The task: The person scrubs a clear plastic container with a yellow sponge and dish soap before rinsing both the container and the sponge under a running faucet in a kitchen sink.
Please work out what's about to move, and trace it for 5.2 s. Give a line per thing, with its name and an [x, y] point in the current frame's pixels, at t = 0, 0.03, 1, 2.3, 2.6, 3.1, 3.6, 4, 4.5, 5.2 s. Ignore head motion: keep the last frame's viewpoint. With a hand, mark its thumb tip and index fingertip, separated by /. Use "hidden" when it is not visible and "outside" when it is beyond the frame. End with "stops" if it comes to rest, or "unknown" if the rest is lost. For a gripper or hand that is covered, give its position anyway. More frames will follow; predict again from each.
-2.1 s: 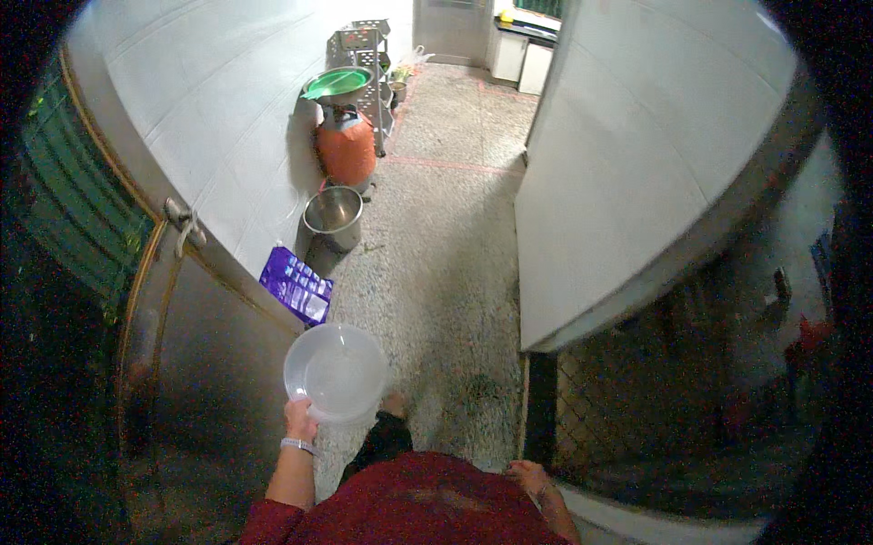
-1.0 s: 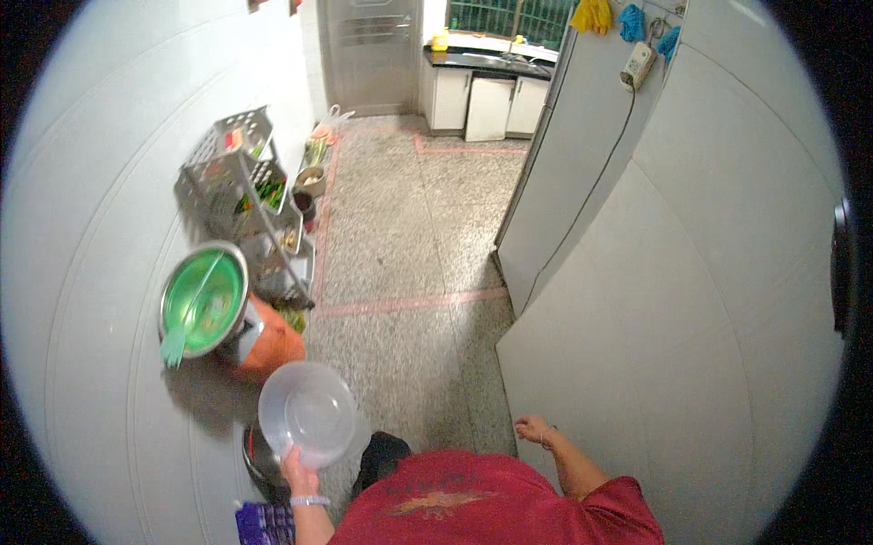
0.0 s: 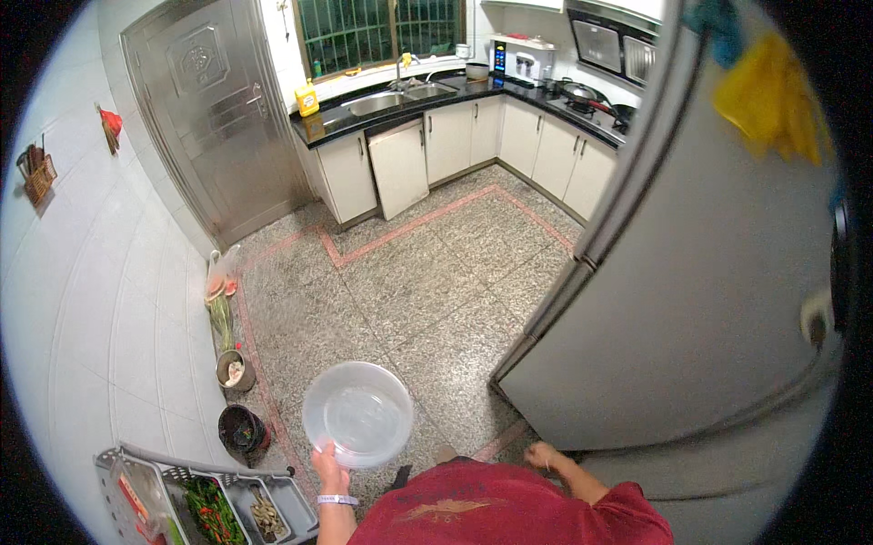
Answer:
clear round plastic container: [357, 414] [358, 404] [432, 172] [455, 103] [434, 99] [435, 94] [436, 90] [441, 87] [441, 89] [422, 89]
clear round plastic container: hidden hidden hidden [485, 85] [472, 77] [444, 92] stops
clear round plastic container: hidden hidden hidden [455, 103] [434, 98] [435, 94] [436, 90] [440, 87] [441, 89] [446, 90]
left hand: [337, 439]/[331, 429] [332, 432]/[327, 422] [406, 177]/[411, 178] [435, 100]/[439, 105] [422, 95]/[423, 99] [428, 87]/[426, 96] [430, 85]/[425, 94] [435, 82]/[429, 88] [437, 81]/[429, 88] [420, 85]/[413, 92]
right hand: [530, 457]/[535, 456] [523, 443]/[528, 441] [494, 244]/[494, 256] [500, 89]/[501, 92] [486, 80]/[485, 83] [456, 91]/[454, 94] [449, 91]/[448, 95] [450, 88]/[449, 86] [452, 93]/[453, 92] [461, 87]/[461, 88]

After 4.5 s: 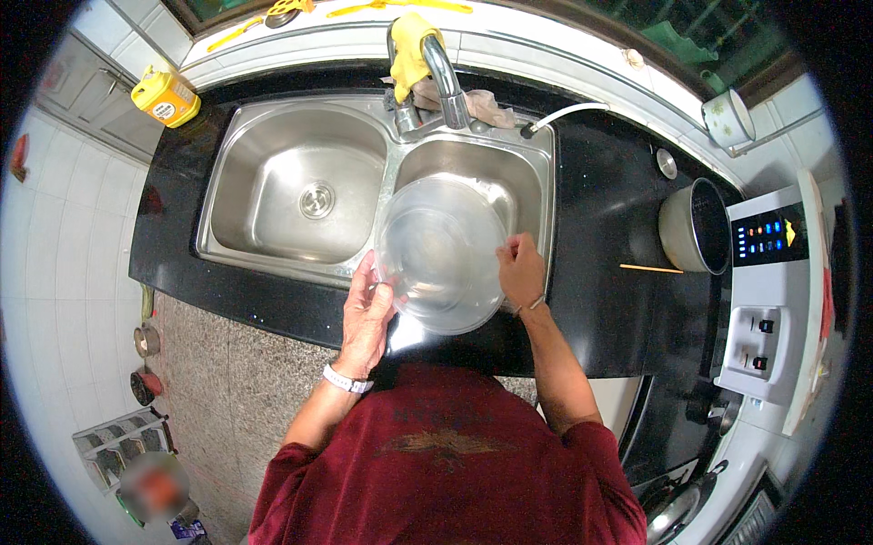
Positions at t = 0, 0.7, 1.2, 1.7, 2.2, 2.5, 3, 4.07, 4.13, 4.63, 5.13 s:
clear round plastic container: [441, 256] [366, 226] [406, 223] [456, 226] stops
clear round plastic container: [443, 253] [525, 194] [462, 225] hidden hidden hidden hidden hidden hidden hidden hidden
yellow sponge cloth: [409, 50] [409, 50] [409, 50] [409, 50] [409, 50] [409, 50] [436, 45] [343, 225] [313, 219] [205, 170] [167, 117]
left hand: [385, 284]/[373, 255] [314, 262]/[302, 248] [355, 253]/[343, 237] [415, 249]/[415, 241] [399, 276]/[394, 262] [350, 307]/[354, 299] [340, 312]/[345, 306] [211, 397]/[215, 392] [203, 394]/[206, 390] [144, 353]/[146, 351] [104, 211]/[108, 206]
right hand: [499, 250]/[512, 244] [563, 234]/[568, 228] [503, 244]/[506, 242] [511, 249]/[512, 236] [475, 139]/[473, 127] [461, 91]/[457, 90] [471, 28]/[472, 18] [354, 207]/[366, 191] [315, 197]/[324, 179] [207, 163]/[211, 148] [169, 114]/[174, 100]

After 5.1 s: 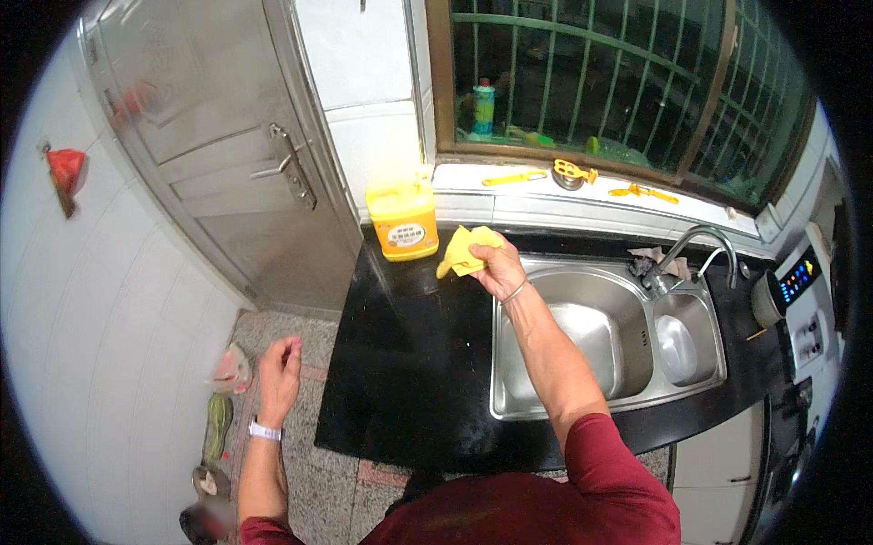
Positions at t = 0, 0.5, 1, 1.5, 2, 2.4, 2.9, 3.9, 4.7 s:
yellow sponge cloth: [468, 249] [432, 214] [426, 210] [431, 208] [517, 316] [664, 470] [708, 492] [736, 365] [687, 383]
left hand: [297, 350]/[298, 343] [395, 202]/[408, 170] [409, 193]/[423, 171] [412, 192]/[424, 175] [390, 208]/[398, 175] [536, 376]/[543, 353] [660, 377]/[654, 377] [674, 365]/[665, 333] [674, 379]/[670, 344]
right hand: [471, 247]/[470, 231] [450, 198]/[438, 197] [444, 193]/[431, 191] [446, 192]/[432, 187] [543, 305]/[529, 295] [684, 469]/[679, 460] [726, 492]/[722, 484] [746, 354]/[740, 352] [688, 404]/[680, 394]

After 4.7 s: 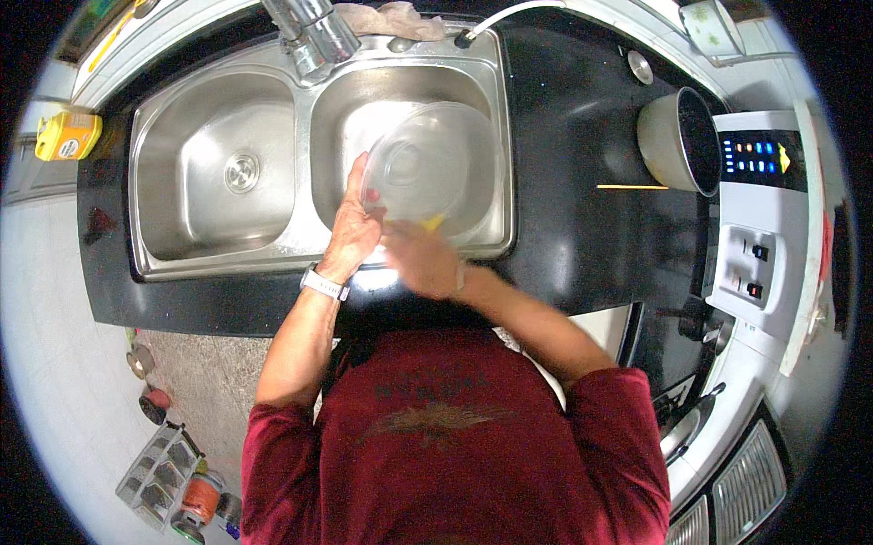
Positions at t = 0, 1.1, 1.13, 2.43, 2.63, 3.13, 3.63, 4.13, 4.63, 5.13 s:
clear round plastic container: [431, 173] [448, 186] [449, 186] [450, 200] [478, 200] [481, 197] [477, 195] [480, 201] [481, 202] [469, 200]
yellow sponge cloth: [431, 223] [485, 196] [495, 183] [489, 206] [504, 221] [523, 188] [494, 220] hidden hidden hidden
left hand: [374, 217]/[364, 156] [384, 223]/[391, 155] [382, 221]/[390, 154] [388, 204]/[400, 143] [419, 214]/[411, 152] [410, 215]/[414, 148] [417, 189]/[413, 127] [411, 228]/[405, 169] [404, 203]/[421, 146] [415, 239]/[399, 168]
right hand: [406, 268]/[406, 241] [457, 239]/[453, 224] [467, 227]/[466, 210] [463, 246]/[464, 238] [470, 246]/[476, 240] [492, 229]/[495, 224] [464, 240]/[470, 234] [433, 253]/[436, 245] [435, 260]/[436, 252] [441, 249]/[443, 243]

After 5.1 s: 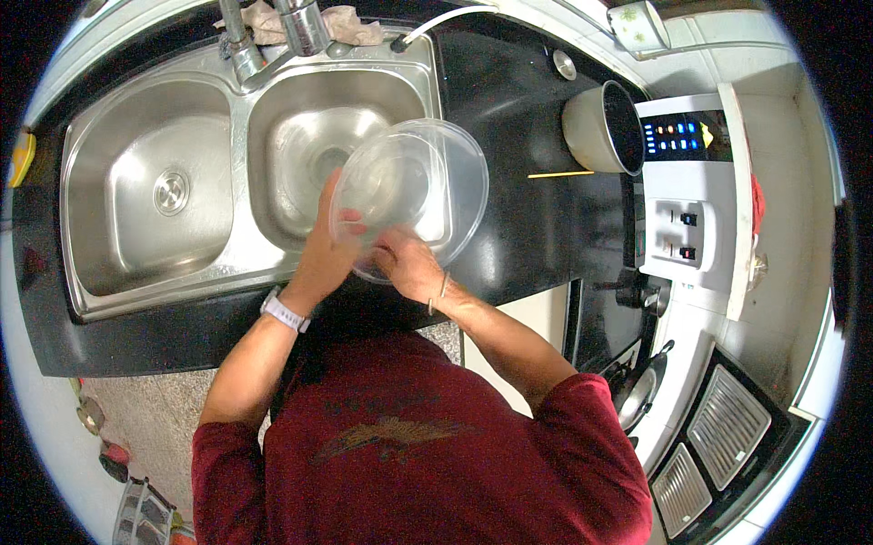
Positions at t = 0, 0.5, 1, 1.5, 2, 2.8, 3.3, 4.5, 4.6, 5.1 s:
clear round plastic container: [411, 199] [501, 225] [505, 242] [510, 239] [510, 246] [489, 228] [491, 223] [504, 242] stops
yellow sponge cloth: hidden [485, 248] [476, 203] [501, 212] [515, 219] [499, 182] [511, 200] [484, 294] [492, 288] [489, 211]
left hand: [363, 241]/[342, 171] [446, 211]/[447, 170] [450, 206]/[472, 188] [451, 203]/[473, 183] [456, 208]/[476, 185] [466, 267]/[474, 235] [465, 259]/[476, 228] [475, 266]/[489, 241] [473, 267]/[489, 242] [482, 272]/[486, 241]
right hand: [385, 251]/[386, 244] [489, 264]/[491, 247] [489, 219]/[491, 206] [499, 233]/[499, 221] [510, 226]/[513, 219] [504, 212]/[501, 197] [511, 213]/[507, 202] [500, 295]/[495, 292] [502, 285]/[498, 282] [498, 222]/[491, 212]

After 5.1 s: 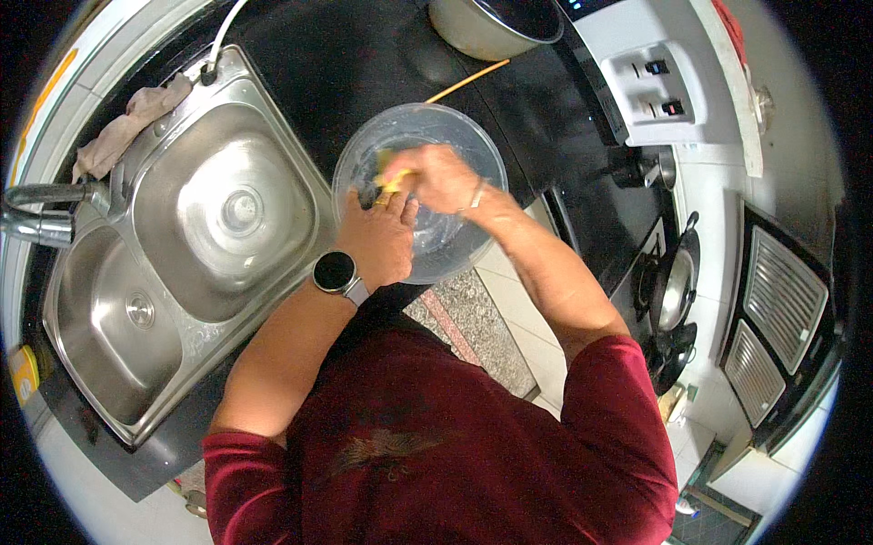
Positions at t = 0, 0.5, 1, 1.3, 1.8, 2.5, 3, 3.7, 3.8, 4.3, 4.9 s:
clear round plastic container: [420, 192] [419, 189] [226, 213] [219, 241] [207, 253] [207, 265] [184, 254] [192, 264] [190, 264] [185, 264] [181, 260]
yellow sponge cloth: [390, 173] [415, 175] [183, 228] [181, 170] [170, 281] [160, 223] [169, 219] [185, 212] [202, 206] [249, 142] [161, 195]
left hand: [410, 246]/[402, 209] [441, 281]/[450, 254] [231, 235]/[207, 183] [241, 287]/[212, 225] [230, 298]/[213, 260] [227, 303]/[206, 263] [207, 300]/[188, 265] [211, 299]/[187, 257] [209, 302]/[184, 259] [208, 302]/[184, 260] [207, 288]/[182, 246]
right hand: [407, 180]/[394, 174] [410, 174]/[406, 167] [222, 242]/[203, 226] [187, 205]/[187, 182] [184, 294]/[172, 266] [172, 261]/[170, 248] [174, 306]/[155, 287] [170, 200]/[173, 195] [181, 188]/[187, 185] [233, 109]/[239, 113] [149, 132]/[164, 144]

